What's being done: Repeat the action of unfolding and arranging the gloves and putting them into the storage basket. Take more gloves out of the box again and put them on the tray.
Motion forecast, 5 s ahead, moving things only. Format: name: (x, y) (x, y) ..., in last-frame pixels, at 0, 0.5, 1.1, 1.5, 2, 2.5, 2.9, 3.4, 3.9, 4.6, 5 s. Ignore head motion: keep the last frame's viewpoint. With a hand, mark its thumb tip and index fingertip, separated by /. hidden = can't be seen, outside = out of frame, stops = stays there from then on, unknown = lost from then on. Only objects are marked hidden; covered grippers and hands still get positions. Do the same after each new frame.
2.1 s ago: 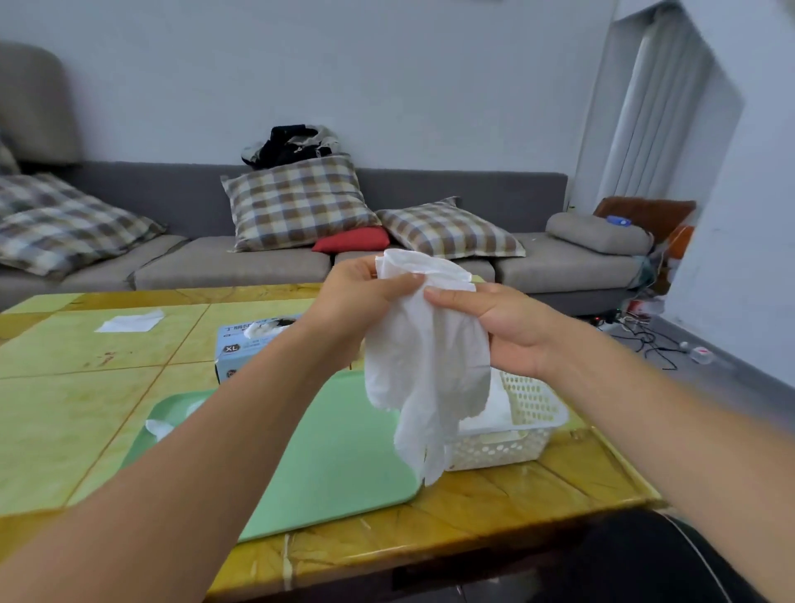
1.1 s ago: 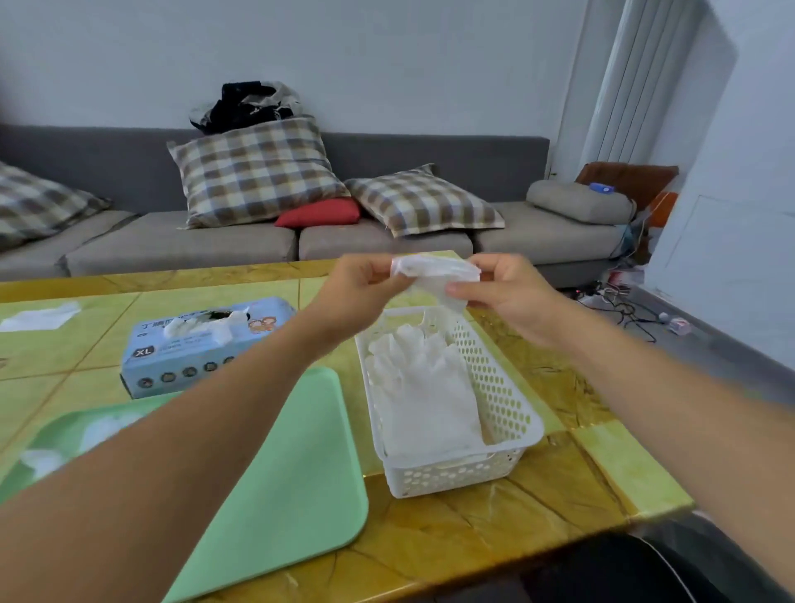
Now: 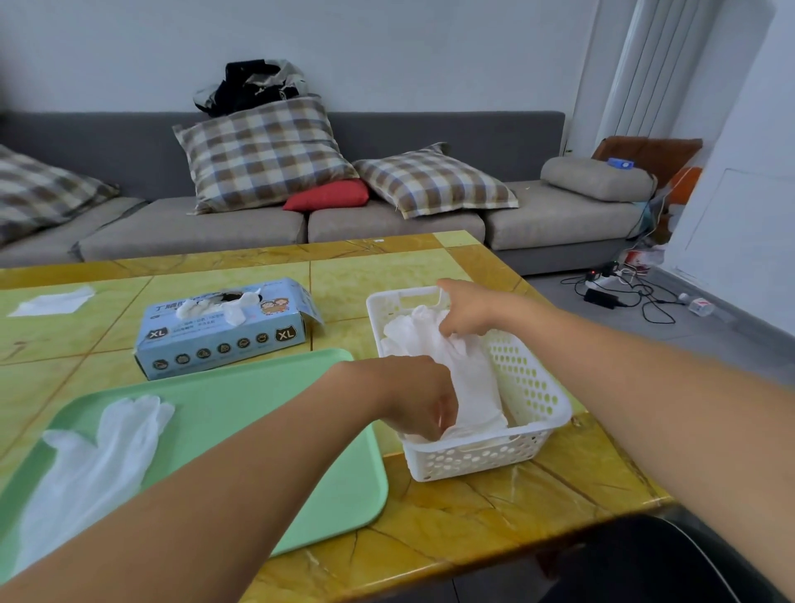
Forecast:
white disposable glove: (457, 370) (438, 390) (424, 335) stops
white disposable glove: (93, 472) (93, 472) (81, 490) (161, 440) (201, 413) (214, 413) (215, 331) (243, 466) (249, 470) stops
blue glove box: (224, 329) (224, 329) (224, 329) (224, 329) (224, 329) (224, 329) (224, 329) (224, 329) (219, 331) (172, 332) (162, 338)
bunch of white gloves: (219, 307) (219, 307) (219, 307) (219, 307) (219, 307) (219, 307) (219, 307) (219, 307) (209, 313) (143, 324) (129, 320)
left hand: (437, 423)/(450, 431) (418, 380)/(409, 385) (67, 488)/(82, 441) (101, 529)/(144, 418) (185, 394)/(187, 377) (168, 362)/(179, 386) (162, 346)/(160, 353) (180, 450)/(198, 436) (160, 396)/(154, 334) (166, 384)/(107, 300) (139, 395)/(88, 298)
right hand: (443, 332)/(435, 284) (448, 436)/(411, 360) (94, 528)/(87, 489) (185, 421)/(173, 436) (183, 361)/(191, 367) (202, 357)/(197, 357) (228, 364)/(233, 348) (255, 449)/(255, 447) (171, 318)/(212, 303) (150, 336)/(177, 320) (132, 313)/(153, 326)

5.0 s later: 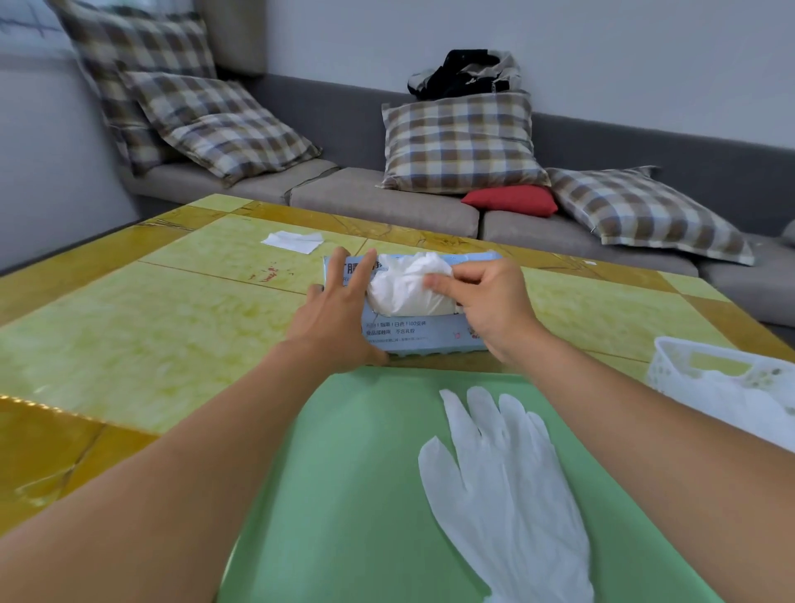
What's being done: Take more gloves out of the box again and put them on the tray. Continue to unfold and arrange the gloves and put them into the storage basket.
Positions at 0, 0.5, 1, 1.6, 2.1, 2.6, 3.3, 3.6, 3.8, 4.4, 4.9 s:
white disposable glove: (509, 500) (509, 500) (509, 500) (509, 500) (509, 500) (509, 500) (509, 500) (509, 500) (487, 486) (508, 478) (552, 457)
bunch of white gloves: (410, 286) (431, 284) (446, 269) (418, 283) (451, 232) (492, 129) (333, 462) (373, 393) (371, 383) (367, 400) (356, 379)
left hand: (387, 361)/(373, 252) (399, 361)/(395, 263) (404, 352)/(388, 283) (405, 346)/(395, 294) (403, 341)/(379, 291) (392, 337)/(376, 286) (381, 444)/(337, 358) (365, 410)/(352, 355) (366, 399)/(359, 357) (390, 420)/(327, 313) (535, 522)/(531, 442)
right hand: (420, 280)/(437, 301) (438, 277)/(446, 271) (463, 266)/(470, 258) (419, 321)/(429, 284) (491, 253)/(486, 236) (521, 160)/(526, 131) (359, 409)/(318, 347) (416, 457)/(450, 337) (437, 538)/(463, 415) (539, 433)/(566, 423) (578, 428)/(582, 404)

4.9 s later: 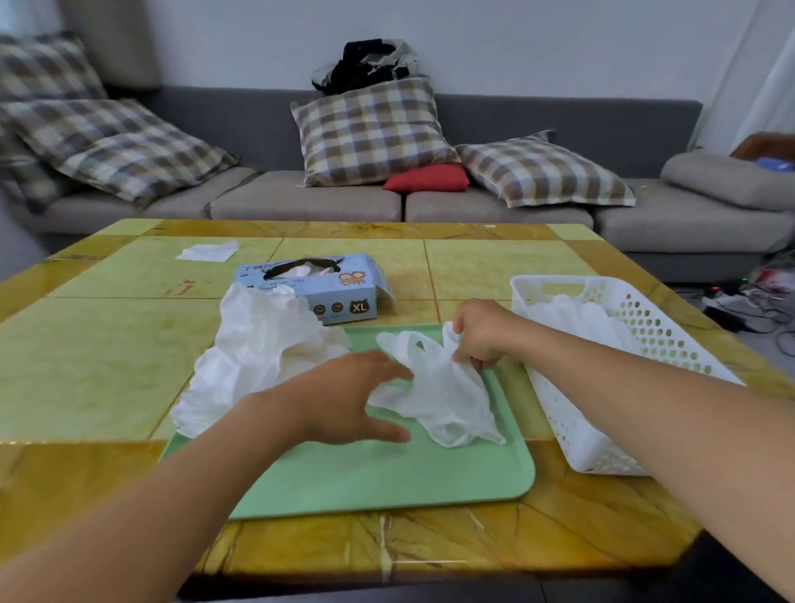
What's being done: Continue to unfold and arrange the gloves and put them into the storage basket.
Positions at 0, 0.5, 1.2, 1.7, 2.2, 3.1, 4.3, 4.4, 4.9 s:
white disposable glove: (441, 388) (425, 393) (427, 421) (427, 411) (429, 429) stops
bunch of white gloves: (258, 354) (258, 354) (258, 354) (258, 354) (263, 383) (261, 395) (261, 391) (251, 370) (251, 370)
white disposable glove: hidden hidden hidden hidden hidden (303, 401) (419, 299) (406, 297) (387, 341)
left hand: (411, 432)/(413, 377) (380, 398)/(390, 400) (364, 394)/(389, 393) (407, 415)/(397, 372) (255, 425)/(257, 303) (275, 397)/(285, 319) (296, 413)/(289, 306) (356, 382)/(330, 268) (399, 323)/(412, 318)
right hand: (458, 360)/(462, 341) (442, 449)/(436, 437) (410, 406)/(386, 344) (439, 361)/(449, 358) (246, 347)/(244, 302) (317, 420)/(306, 354) (414, 238)/(408, 210) (409, 228)/(402, 202) (385, 342)/(371, 263)

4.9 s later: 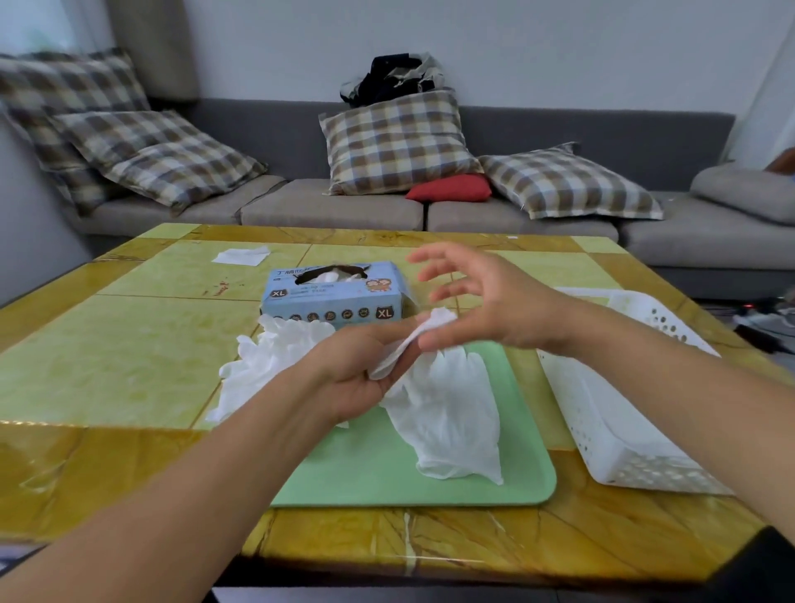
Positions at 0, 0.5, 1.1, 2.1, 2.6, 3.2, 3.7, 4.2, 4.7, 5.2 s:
white disposable glove: (450, 429) (450, 429) (450, 429) (450, 429) (450, 429) (450, 429) (450, 419) (449, 413) (449, 367) (555, 289)
white disposable glove: (416, 346) (442, 319) (429, 325) (440, 373) (442, 358) (447, 369) (446, 398) (445, 401) (445, 358) (550, 282)
left hand: (427, 328)/(440, 324) (348, 245)/(352, 277) (405, 261)/(437, 262) (422, 300)/(424, 301) (413, 382)/(418, 380) (434, 385)/(441, 387) (429, 472)/(429, 452) (448, 485)/(443, 421) (434, 279)/(449, 286) (534, 181)/(527, 224)
right hand: (415, 346)/(402, 272) (456, 249)/(442, 257) (451, 260)/(456, 230) (447, 293)/(448, 288) (474, 388)/(477, 391) (473, 384)/(469, 382) (468, 483)/(482, 455) (465, 438)/(474, 438) (485, 277)/(433, 319) (586, 199)/(548, 210)

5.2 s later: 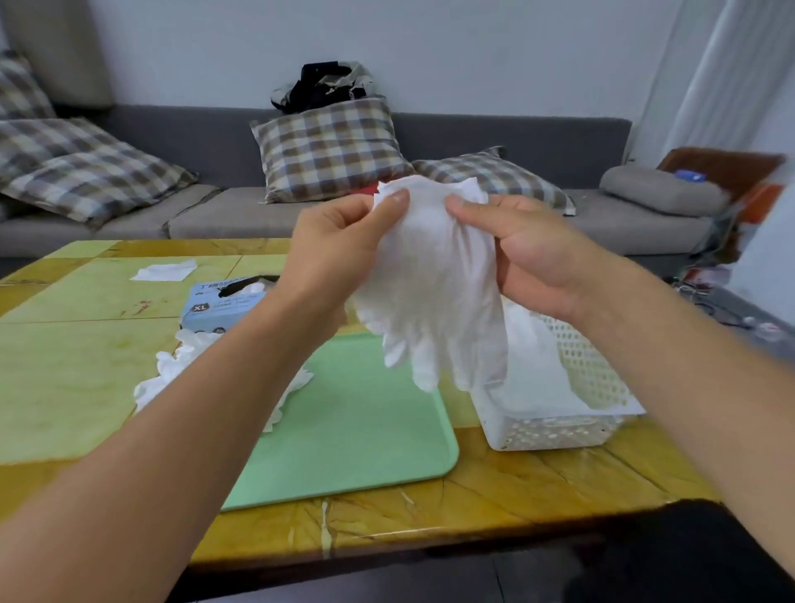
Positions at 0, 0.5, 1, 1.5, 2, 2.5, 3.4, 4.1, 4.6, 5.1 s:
white disposable glove: (435, 286) (534, 283) (542, 313) (535, 349) (533, 370) (507, 342) stops
bunch of white gloves: (193, 373) (193, 373) (193, 373) (193, 373) (193, 373) (193, 373) (218, 404) (218, 406) (220, 398) (220, 398)
white disposable glove: (431, 280) (521, 279) (533, 311) (526, 346) (527, 367) (506, 340) stops
left hand: (403, 195)/(406, 231) (534, 189)/(518, 209) (517, 338)/(506, 331) (515, 402)/(542, 400) (529, 395)/(536, 413) (437, 309)/(448, 301) (222, 397)/(223, 345) (255, 410)/(260, 360) (232, 349)/(209, 370) (254, 349)/(230, 352)
right hand: (449, 208)/(424, 218) (568, 203)/(551, 213) (571, 342)/(565, 331) (551, 380)/(557, 404) (510, 376)/(500, 335) (495, 317)/(484, 295) (266, 405)/(253, 382) (280, 417)/(277, 390) (250, 417)/(270, 390) (229, 387)/(262, 388)

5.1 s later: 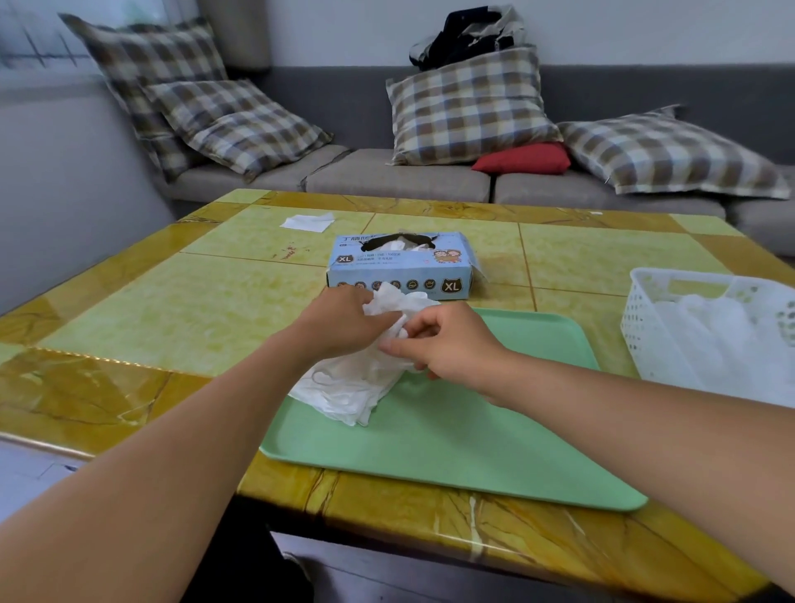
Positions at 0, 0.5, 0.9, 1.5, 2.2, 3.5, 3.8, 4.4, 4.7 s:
bunch of white gloves: (360, 354) (354, 362) (355, 360) (371, 343) (375, 370) stops
white disposable glove: (400, 336) (432, 340) (482, 300) (545, 320) (489, 311) (506, 326) (519, 308) (549, 206) (506, 356)
left hand: (398, 309)/(370, 309) (415, 358)/(374, 330) (372, 347)/(376, 313) (390, 284)/(392, 295) (492, 290)/(491, 295) (500, 261)/(501, 288) (518, 266)/(527, 269) (519, 240)/(522, 226) (480, 398)/(489, 385)
right hand: (376, 345)/(405, 352) (447, 287)/(450, 288) (518, 215)/(523, 227) (547, 238)/(537, 246) (505, 258)/(503, 259) (524, 281)/(494, 278) (550, 261)/(499, 266) (561, 246)/(561, 230) (531, 399)/(523, 398)

